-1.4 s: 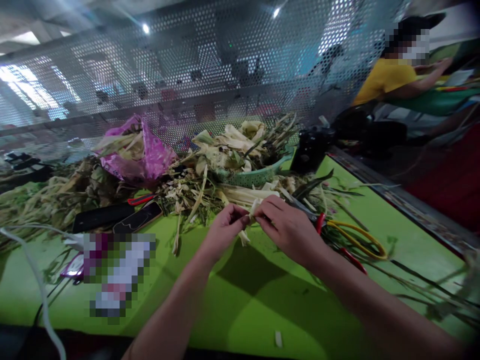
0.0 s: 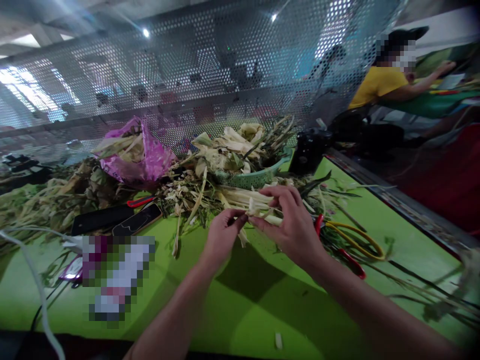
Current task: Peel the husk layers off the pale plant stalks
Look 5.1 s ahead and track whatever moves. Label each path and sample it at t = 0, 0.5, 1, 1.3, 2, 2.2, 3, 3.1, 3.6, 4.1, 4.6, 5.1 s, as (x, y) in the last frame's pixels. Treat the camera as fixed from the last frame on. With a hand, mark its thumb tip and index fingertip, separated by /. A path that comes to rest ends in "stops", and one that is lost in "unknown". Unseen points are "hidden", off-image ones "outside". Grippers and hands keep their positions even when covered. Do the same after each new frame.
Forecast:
pale husked plant stalk: (246, 219) (249, 218) (250, 218) (247, 218) (252, 218) (255, 220) (247, 216) (246, 216) (244, 215) (251, 218) (254, 219) (258, 220)
left hand: (249, 217)/(250, 217) (249, 218)/(246, 221) (247, 221)/(247, 223) (244, 215)/(244, 226) (250, 222)/(256, 226) (253, 225)/(259, 230) (247, 217)/(249, 217) (246, 215)/(247, 218) (242, 210)/(243, 214) (250, 214)/(254, 218) (265, 234)/(264, 235) (262, 226)/(260, 234)
right hand: (255, 216)/(260, 196) (254, 219)/(254, 207) (255, 218)/(255, 205) (257, 211)/(257, 201) (258, 211)/(257, 212) (261, 207)/(264, 211) (253, 217)/(256, 225) (253, 217)/(258, 225) (255, 213)/(256, 219) (261, 204)/(255, 202) (255, 215)/(256, 216) (261, 205)/(261, 203)

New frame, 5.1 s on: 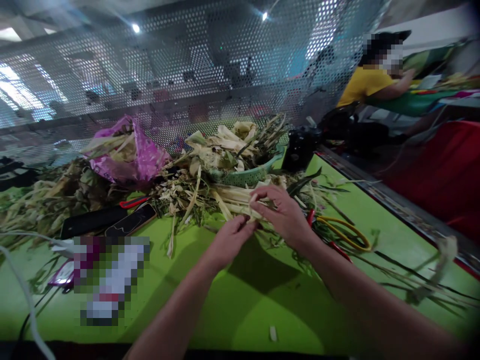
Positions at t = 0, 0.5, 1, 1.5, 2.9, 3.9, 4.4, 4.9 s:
pale husked plant stalk: (251, 217) (234, 209) (238, 211) (236, 214) (242, 213) (246, 222) (256, 225) (239, 212)
left hand: (256, 222)/(254, 230) (233, 206)/(230, 199) (247, 213)/(240, 205) (240, 209)/(242, 207) (241, 209)/(242, 215) (254, 229)/(258, 233) (264, 230)/(270, 233) (239, 208)/(242, 208)
right hand: (254, 202)/(254, 200) (239, 219)/(243, 217) (247, 219)/(247, 220) (240, 223)/(244, 227) (245, 210)/(243, 213) (245, 217)/(244, 215) (252, 206)/(255, 207) (245, 211)/(249, 214)

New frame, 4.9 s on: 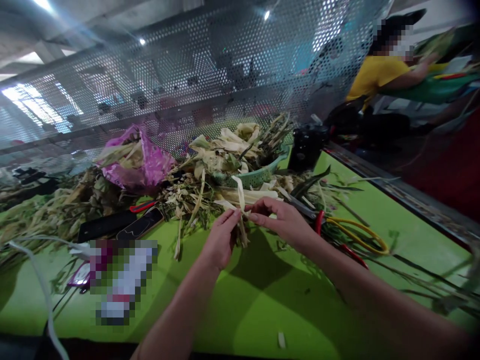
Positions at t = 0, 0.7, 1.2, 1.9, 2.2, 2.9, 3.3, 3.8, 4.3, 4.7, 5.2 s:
left hand: (243, 211)/(246, 211) (238, 209)/(235, 214) (239, 211)/(238, 208) (242, 213)/(238, 213) (239, 211)/(237, 210) (243, 213)/(242, 214) (250, 221)/(248, 219) (243, 213)/(241, 212) (249, 220)/(251, 215) (246, 216)/(249, 214) (235, 209)/(238, 206)
right hand: (249, 214)/(253, 217) (249, 217)/(254, 223) (247, 221)/(254, 226) (247, 227)/(253, 232) (248, 223)/(252, 226) (250, 215)/(250, 216) (255, 208)/(253, 211) (253, 210)/(257, 211) (251, 220)/(252, 223) (251, 218)/(253, 222) (246, 217)/(245, 211)

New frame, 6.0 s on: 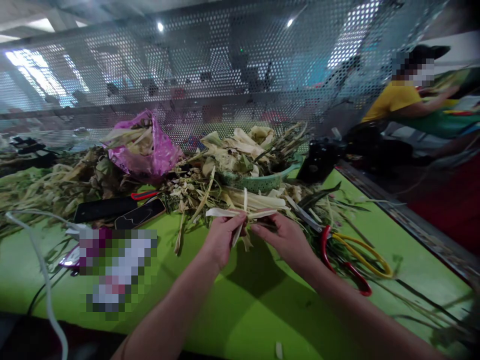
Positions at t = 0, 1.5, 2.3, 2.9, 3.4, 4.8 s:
pale husked plant stalk: (246, 217) (255, 222) (254, 222) (241, 221) (243, 221) (254, 223)
left hand: (248, 214)/(247, 217) (262, 227)/(264, 218) (259, 223)/(258, 222) (245, 213)/(246, 214) (252, 219)/(251, 220) (259, 229)/(264, 231)
right hand: (253, 225)/(250, 219) (263, 217)/(265, 222) (259, 218)/(260, 217) (256, 227)/(250, 222) (247, 237)/(242, 238) (264, 220)/(261, 220)

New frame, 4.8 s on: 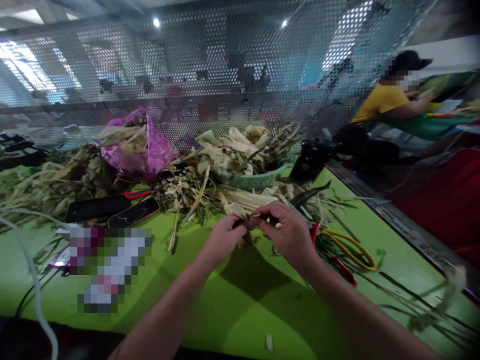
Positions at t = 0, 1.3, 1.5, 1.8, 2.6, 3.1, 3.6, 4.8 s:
left hand: (252, 225)/(256, 227) (250, 224)/(253, 232) (250, 222)/(256, 233) (249, 224)/(254, 232) (249, 231)/(245, 223) (243, 228)/(244, 221) (248, 222)/(245, 222) (246, 226)/(249, 221)

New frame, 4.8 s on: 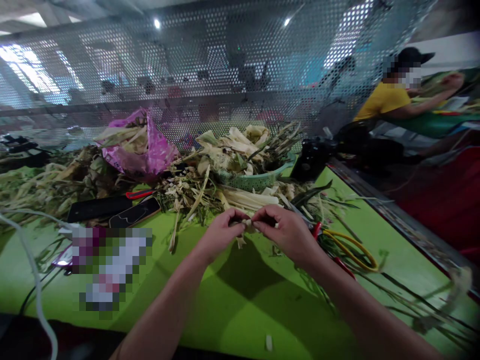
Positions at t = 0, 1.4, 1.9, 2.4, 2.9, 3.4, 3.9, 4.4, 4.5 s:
right hand: (256, 223)/(255, 224) (261, 212)/(262, 215) (255, 216)/(253, 209) (251, 217)/(253, 219) (251, 219)/(251, 215) (251, 217)/(251, 215) stops

